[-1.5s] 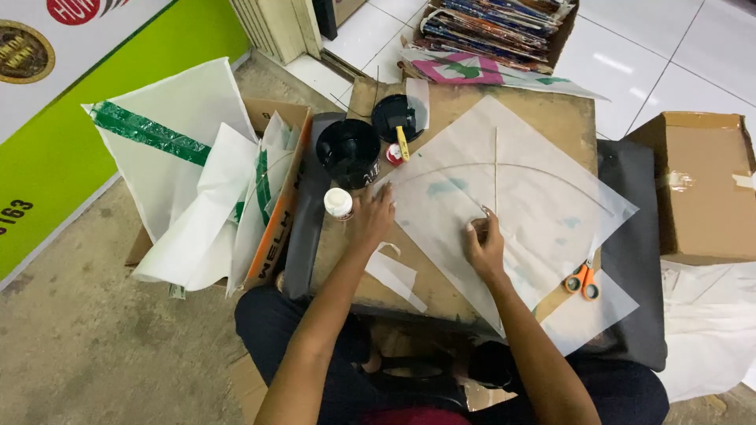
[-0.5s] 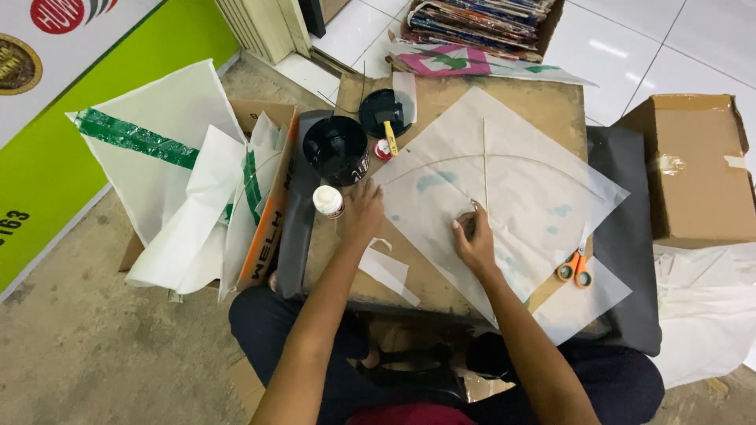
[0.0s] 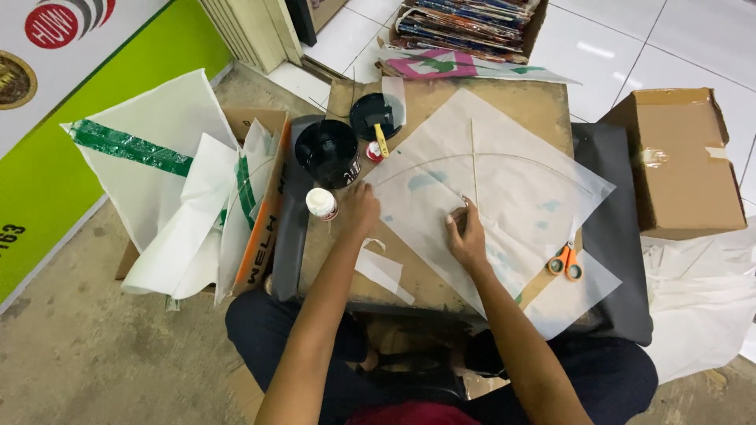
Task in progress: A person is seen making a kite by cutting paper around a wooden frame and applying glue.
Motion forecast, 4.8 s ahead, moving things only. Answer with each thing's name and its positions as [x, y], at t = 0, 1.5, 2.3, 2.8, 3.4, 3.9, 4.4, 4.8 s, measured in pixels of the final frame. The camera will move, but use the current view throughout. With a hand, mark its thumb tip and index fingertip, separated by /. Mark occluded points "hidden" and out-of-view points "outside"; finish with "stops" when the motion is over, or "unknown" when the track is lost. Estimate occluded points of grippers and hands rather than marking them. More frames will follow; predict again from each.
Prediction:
translucent white kite paper with bamboo frame: [481, 201] [484, 180] [485, 185] [479, 191] [490, 192] [485, 198] [496, 202] [495, 202]
left hand: [374, 201]/[369, 189] [495, 186]/[492, 169] [568, 170]/[578, 159] [565, 171]/[568, 169] [586, 175]/[586, 178] [585, 177]/[585, 179] stops
right hand: [448, 216]/[462, 197] [556, 185]/[555, 171] [606, 188]/[601, 171] [598, 194]/[596, 174] [606, 201]/[594, 196] [606, 202]/[600, 190] [647, 169]/[603, 184] [647, 165]/[597, 185]

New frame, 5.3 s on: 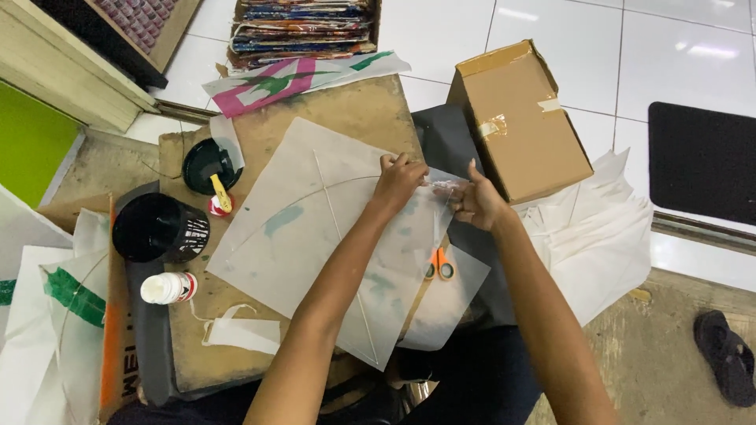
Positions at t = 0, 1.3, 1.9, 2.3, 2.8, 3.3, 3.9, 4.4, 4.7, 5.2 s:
left hand: [424, 181]/[425, 175] [421, 179]/[422, 173] [417, 181]/[419, 174] [424, 194]/[423, 185] [428, 201]/[426, 189] stops
right hand: [471, 156]/[435, 188] [483, 157]/[435, 180] [494, 158]/[452, 173] [465, 179]/[464, 163] [435, 202]/[451, 174] [438, 202]/[456, 176] [444, 198]/[467, 174] [459, 182]/[489, 169] [464, 178]/[491, 165] [463, 172]/[491, 161]

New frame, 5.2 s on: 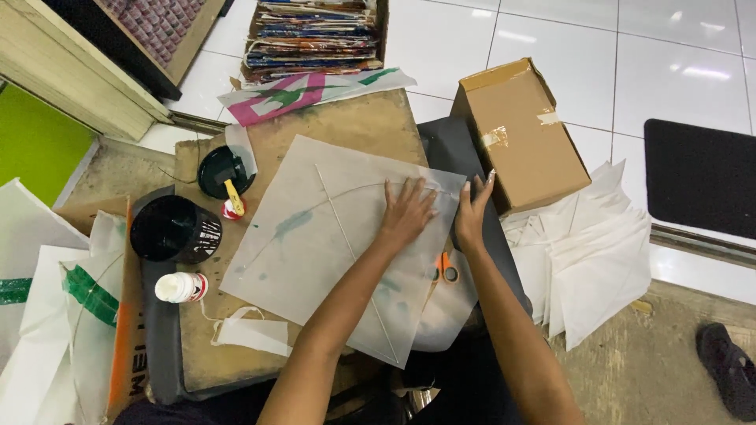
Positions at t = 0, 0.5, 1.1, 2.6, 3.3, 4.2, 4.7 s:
translucent white kite paper with bamboo frame: [346, 242] [347, 241] [346, 241] [386, 231] [384, 246] [342, 247] [338, 255]
large translucent paper offcut: [448, 306] [448, 306] [448, 306] [448, 306] [448, 306] [448, 306] [431, 337]
left hand: [435, 212]/[436, 193] [438, 214]/[437, 194] [438, 216]/[436, 195] [363, 245]/[358, 221] [351, 287]/[346, 262] [364, 297]/[357, 275] [369, 312]/[359, 281]
right hand: [468, 182]/[495, 172] [473, 178]/[497, 173] [472, 183]/[497, 168] [400, 234]/[428, 199] [389, 257]/[403, 230] [438, 275]/[449, 235] [442, 265]/[466, 232]

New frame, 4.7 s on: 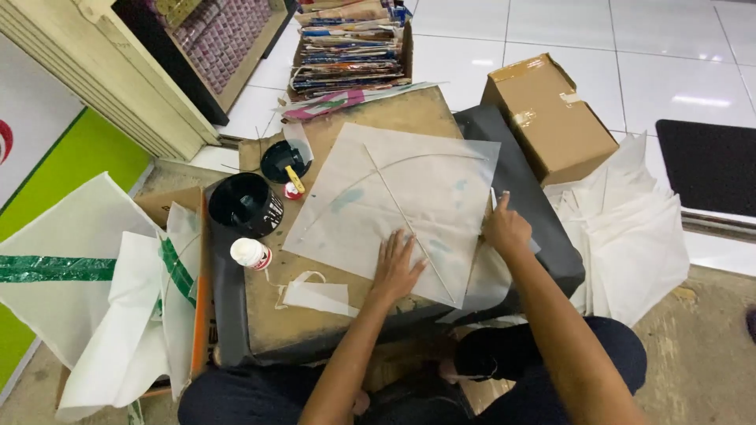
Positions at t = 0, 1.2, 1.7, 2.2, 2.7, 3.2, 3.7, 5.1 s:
orange-handled scissors: [494, 205] [512, 186] [512, 187] [493, 182] [484, 185] [509, 166] [473, 190] [453, 227]
large translucent paper offcut: [489, 276] [498, 263] [497, 265] [494, 266] [477, 262] [438, 257] stops
left hand: [427, 260]/[414, 238] [437, 259]/[425, 236] [436, 257]/[425, 235] [453, 247]/[442, 232] [458, 244]/[456, 244] [433, 239]/[419, 246] [428, 248]/[409, 225] [379, 245]/[365, 227]
right hand: [487, 229]/[507, 196] [511, 201]/[530, 180] [513, 167]/[506, 202] [502, 170]/[487, 200] [485, 187]/[493, 168] [505, 178]/[516, 151] [476, 184]/[460, 183] [442, 230]/[467, 209]

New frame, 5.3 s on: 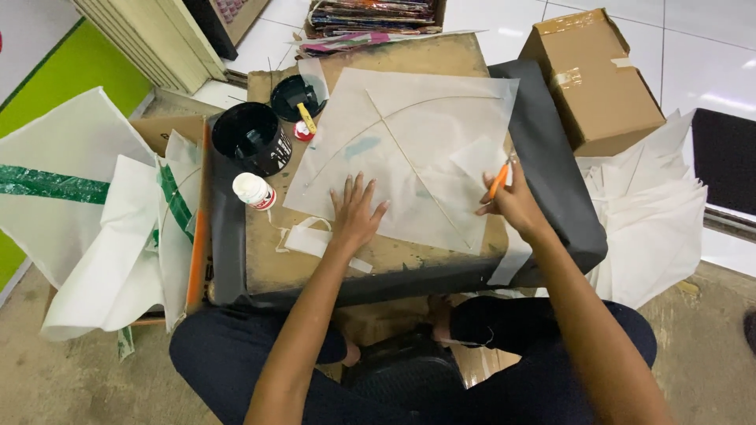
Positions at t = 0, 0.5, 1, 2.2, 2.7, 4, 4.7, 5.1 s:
translucent white kite paper with bamboo frame: [406, 156] [408, 157] [412, 155] [424, 153] [451, 145] [453, 151] [457, 125] [451, 127]
orange-handled scissors: [502, 175] [500, 179] [503, 182] [452, 187] [481, 181] [494, 179] [503, 175] [501, 179]
left hand: [389, 202]/[374, 182] [403, 246]/[401, 217] [416, 229]/[409, 226] [328, 200]/[308, 185] [356, 203]/[332, 175] [372, 199]/[367, 195] [400, 191]/[392, 188] [415, 202]/[404, 196]
right hand: [483, 173]/[509, 157] [481, 175]/[506, 164] [483, 177]/[514, 162] [433, 196]/[454, 168] [461, 187]/[483, 159] [474, 182]/[494, 154] [479, 178]/[500, 150] [479, 183]/[501, 154]

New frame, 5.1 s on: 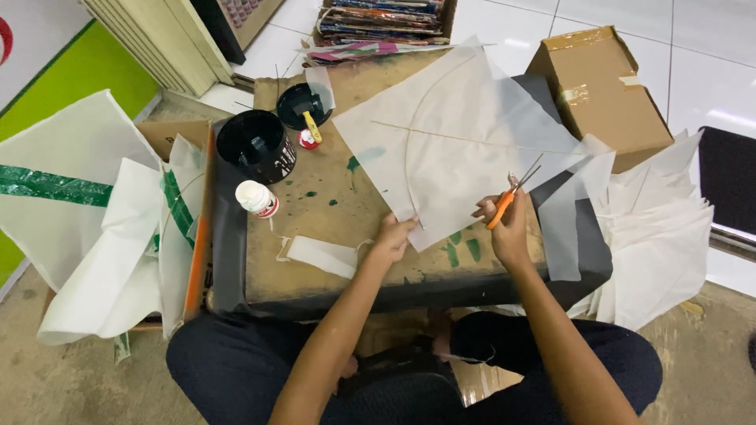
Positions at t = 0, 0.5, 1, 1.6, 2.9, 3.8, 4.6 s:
orange-handled scissors: [509, 197] [503, 201] [468, 227] [482, 220] [446, 247] [438, 262] [426, 247]
left hand: [420, 216]/[409, 208] [420, 214]/[413, 216] [429, 232]/[426, 224] [449, 239]/[445, 248] [404, 237]/[395, 231] [395, 236]/[392, 231] [384, 213]/[382, 215]
right hand: [486, 200]/[509, 172] [483, 203]/[497, 182] [459, 236]/[456, 230] [477, 226]/[469, 221] [439, 238]/[439, 264] [429, 256]/[443, 293] [418, 229]/[425, 265]

